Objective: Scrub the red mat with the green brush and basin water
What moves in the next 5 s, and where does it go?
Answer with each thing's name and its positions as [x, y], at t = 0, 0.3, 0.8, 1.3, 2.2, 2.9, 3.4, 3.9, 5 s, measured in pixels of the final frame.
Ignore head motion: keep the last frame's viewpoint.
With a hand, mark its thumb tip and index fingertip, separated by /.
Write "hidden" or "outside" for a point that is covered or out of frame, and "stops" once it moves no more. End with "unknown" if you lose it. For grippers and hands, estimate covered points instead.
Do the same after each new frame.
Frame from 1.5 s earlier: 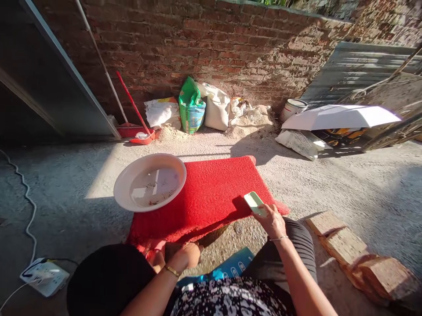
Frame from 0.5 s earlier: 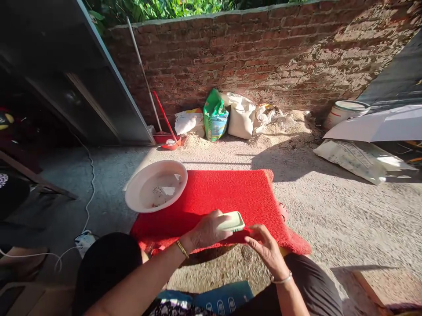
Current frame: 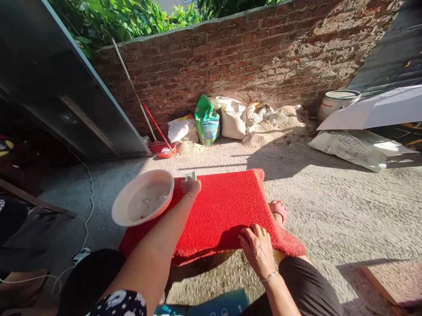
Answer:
pale green scrub brush: [191, 178] [251, 177] [221, 202] [215, 260] [219, 255] [220, 257] [219, 256] [220, 258] [199, 195]
left hand: [199, 179]/[192, 178] [257, 184]/[251, 178] [218, 215]/[221, 205] [215, 265]/[213, 251] [178, 165]/[179, 172] [180, 166]/[180, 168] unknown
right hand: [242, 235]/[242, 234] [242, 235]/[241, 236] [243, 234]/[244, 227] [216, 283]/[207, 258] [219, 271]/[212, 255] [219, 273]/[212, 258] [221, 271]/[213, 257] [222, 276]/[215, 257] [234, 232]/[238, 225]

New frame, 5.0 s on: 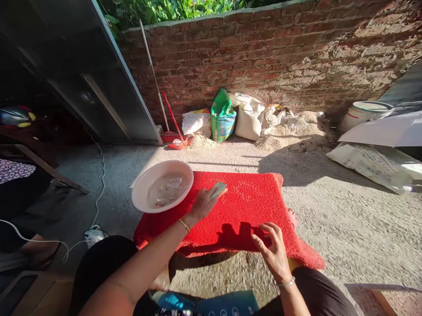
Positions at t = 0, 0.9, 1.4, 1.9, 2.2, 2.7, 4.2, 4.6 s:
pale green scrub brush: [217, 191] [209, 179] [258, 202] [210, 254] [224, 202] [279, 202] [234, 187] [272, 188]
left hand: [217, 197]/[219, 190] [217, 183]/[211, 177] [255, 214]/[256, 204] [208, 265]/[215, 251] [196, 228]/[201, 219] [197, 250]/[204, 222] [190, 240]/[202, 223] [191, 241]/[203, 223]
right hand: [253, 235]/[256, 228] [251, 234]/[248, 235] [259, 235]/[260, 232] [208, 262]/[209, 244] [215, 211]/[221, 205] [269, 203]/[275, 201] [232, 196]/[234, 190] [265, 192]/[272, 192]

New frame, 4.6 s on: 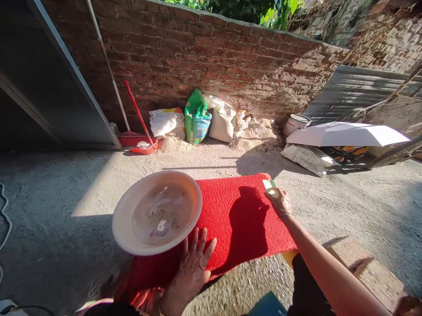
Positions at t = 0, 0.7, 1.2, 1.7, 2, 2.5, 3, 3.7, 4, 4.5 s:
pale green scrub brush: [270, 187] [283, 191] [214, 212] [308, 217] [243, 243] [292, 249] [304, 249] [299, 233] [202, 251] [235, 237]
left hand: [203, 266]/[214, 240] [201, 268]/[214, 240] [198, 266]/[210, 240] [197, 266]/[209, 242] [193, 263]/[208, 242] [194, 263]/[208, 241] [194, 267]/[207, 244] [189, 272]/[199, 248] [178, 269]/[185, 255] [204, 312]/[204, 300]
right hand: [265, 192]/[269, 191] [276, 195]/[281, 194] [218, 222]/[220, 212] [293, 225]/[296, 223] [244, 260]/[243, 248] [287, 262]/[291, 254] [298, 253]/[300, 251] [287, 238]/[294, 235] [203, 272]/[204, 254] [236, 252]/[236, 242]

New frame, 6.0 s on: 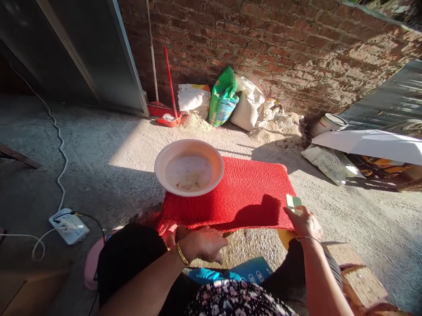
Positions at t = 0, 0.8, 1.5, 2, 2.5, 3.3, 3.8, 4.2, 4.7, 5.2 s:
pale green scrub brush: [295, 205] [295, 208] [280, 215] [269, 219] [221, 223] [258, 235] [206, 213] [246, 206] [244, 206] [250, 197]
left hand: [222, 264]/[223, 251] [225, 271]/[222, 263] [246, 277]/[237, 272] [247, 303]/[227, 288] [225, 279]/[225, 282] [229, 285]/[227, 285] [225, 277]/[223, 278] [226, 279]/[225, 277] [225, 277]/[224, 274] [227, 272]/[225, 269]

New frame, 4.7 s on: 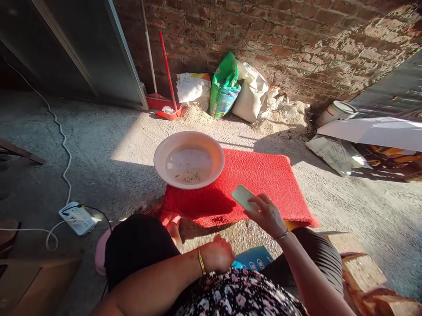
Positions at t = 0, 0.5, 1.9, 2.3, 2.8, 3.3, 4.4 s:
pale green scrub brush: [245, 198] [251, 189] [233, 183] [307, 198] [264, 196] [304, 189] [299, 184]
left hand: [226, 265]/[226, 262] [228, 260]/[226, 257] [217, 209]/[225, 195] [218, 210]/[224, 195] [215, 207]/[223, 194] stops
right hand: [246, 209]/[247, 203] [251, 200]/[253, 194] [231, 193]/[233, 184] [299, 201]/[303, 198] [266, 204]/[266, 196] [302, 193]/[300, 191] [303, 182]/[295, 186]

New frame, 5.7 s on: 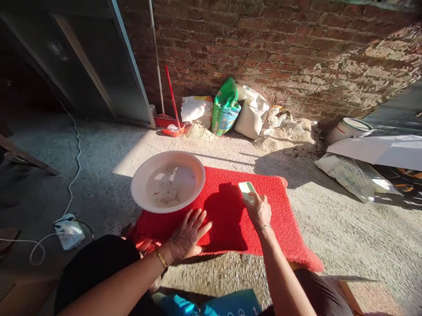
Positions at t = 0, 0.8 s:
pale green scrub brush: [249, 193] [268, 187]
right hand: [244, 198]/[248, 194] [262, 191]/[268, 190]

